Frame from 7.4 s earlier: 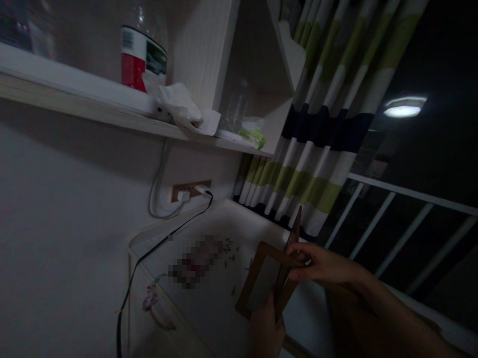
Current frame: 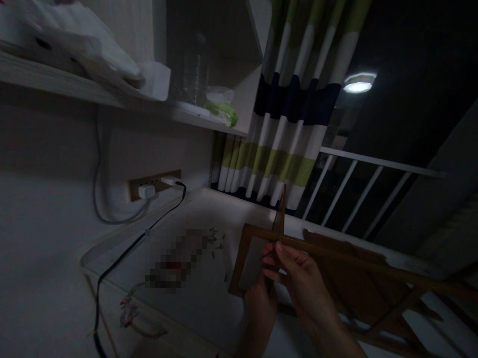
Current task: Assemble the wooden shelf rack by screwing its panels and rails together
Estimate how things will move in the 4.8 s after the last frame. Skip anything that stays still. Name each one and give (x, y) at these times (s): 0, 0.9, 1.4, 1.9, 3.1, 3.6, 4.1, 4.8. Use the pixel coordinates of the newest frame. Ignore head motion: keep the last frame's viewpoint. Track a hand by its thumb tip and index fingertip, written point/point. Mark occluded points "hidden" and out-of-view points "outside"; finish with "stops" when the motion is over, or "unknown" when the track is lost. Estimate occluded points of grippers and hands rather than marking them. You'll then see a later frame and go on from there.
small metal Allen key: (272, 255) (263, 249) (265, 236) hidden hidden hidden (280, 249) hidden
right hand: (277, 246)/(267, 249) (273, 248)/(270, 245) (272, 247)/(271, 247) (274, 241)/(277, 214) (266, 256)/(270, 273) (262, 253)/(267, 265) (271, 255)/(284, 253) (264, 264)/(273, 234)

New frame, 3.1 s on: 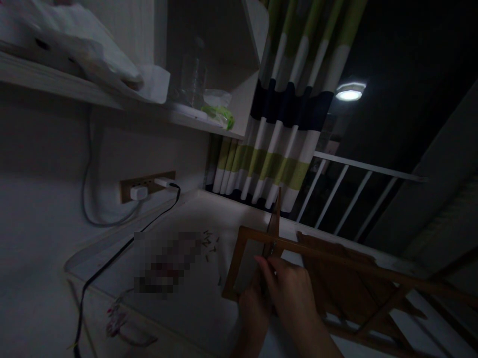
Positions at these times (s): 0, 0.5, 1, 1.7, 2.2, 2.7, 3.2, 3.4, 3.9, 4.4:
small metal Allen key: hidden hidden (274, 251) hidden hidden hidden (286, 240) hidden hidden hidden
right hand: (260, 259)/(264, 276) (257, 255)/(262, 268) (266, 258)/(278, 256) (259, 266)/(268, 236) (259, 269)/(267, 234) (256, 257)/(265, 230) (277, 243)/(283, 231) (283, 244)/(289, 246) (277, 280)/(266, 270) (267, 248)/(260, 242)

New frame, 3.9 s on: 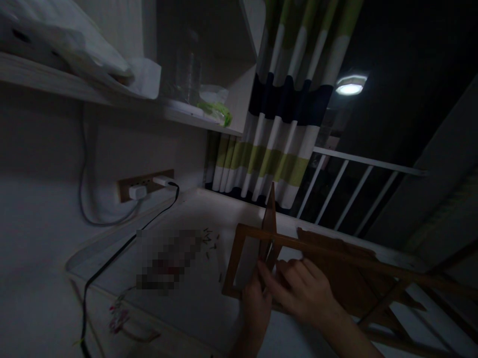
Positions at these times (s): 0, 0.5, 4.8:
right hand: (276, 276)/(265, 266) (265, 244)/(259, 239) (275, 251)/(276, 264)

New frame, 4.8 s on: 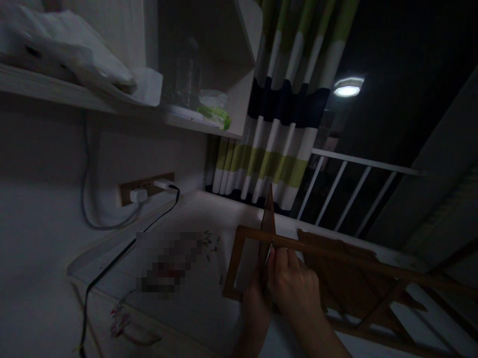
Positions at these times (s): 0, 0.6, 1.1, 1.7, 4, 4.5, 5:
wooden ladder-shaped side frame: hidden hidden (339, 259) (302, 246) (293, 241) (296, 244) (300, 247)
wooden shelf panel: hidden hidden (264, 231) (264, 244) stops
small metal Allen key: (269, 255) (277, 230) (284, 210) hidden hidden hidden hidden
right hand: (275, 252)/(276, 265) (274, 249)/(274, 257) (285, 215)/(286, 217) unknown

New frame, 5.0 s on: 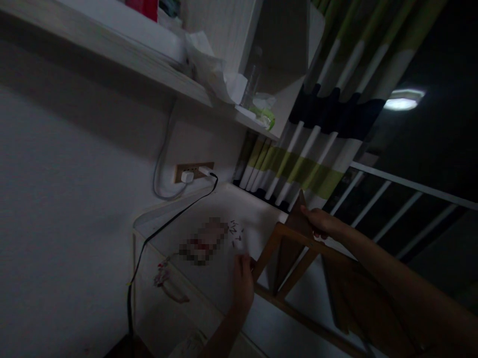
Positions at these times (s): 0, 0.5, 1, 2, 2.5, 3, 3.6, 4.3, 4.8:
wooden ladder-shaped side frame: (332, 255) (357, 267) (350, 268) (357, 271) (362, 272) (367, 275) (369, 269) (366, 267) (364, 254)
left hand: (247, 255)/(250, 265) (268, 272)/(263, 267) (265, 275)/(265, 267) (264, 267)/(252, 259) (274, 282)/(276, 275) (267, 296)/(276, 283) (270, 296)/(277, 288) (263, 325)/(268, 318) (270, 313)/(270, 314)
right hand: (306, 204)/(306, 217) (312, 318)/(297, 306) (290, 301)/(283, 302) (295, 291)/(285, 281) (298, 286)/(289, 277) (289, 309)/(277, 298) (282, 305)/(277, 302) (282, 304)/(282, 304) (281, 300)/(283, 302)

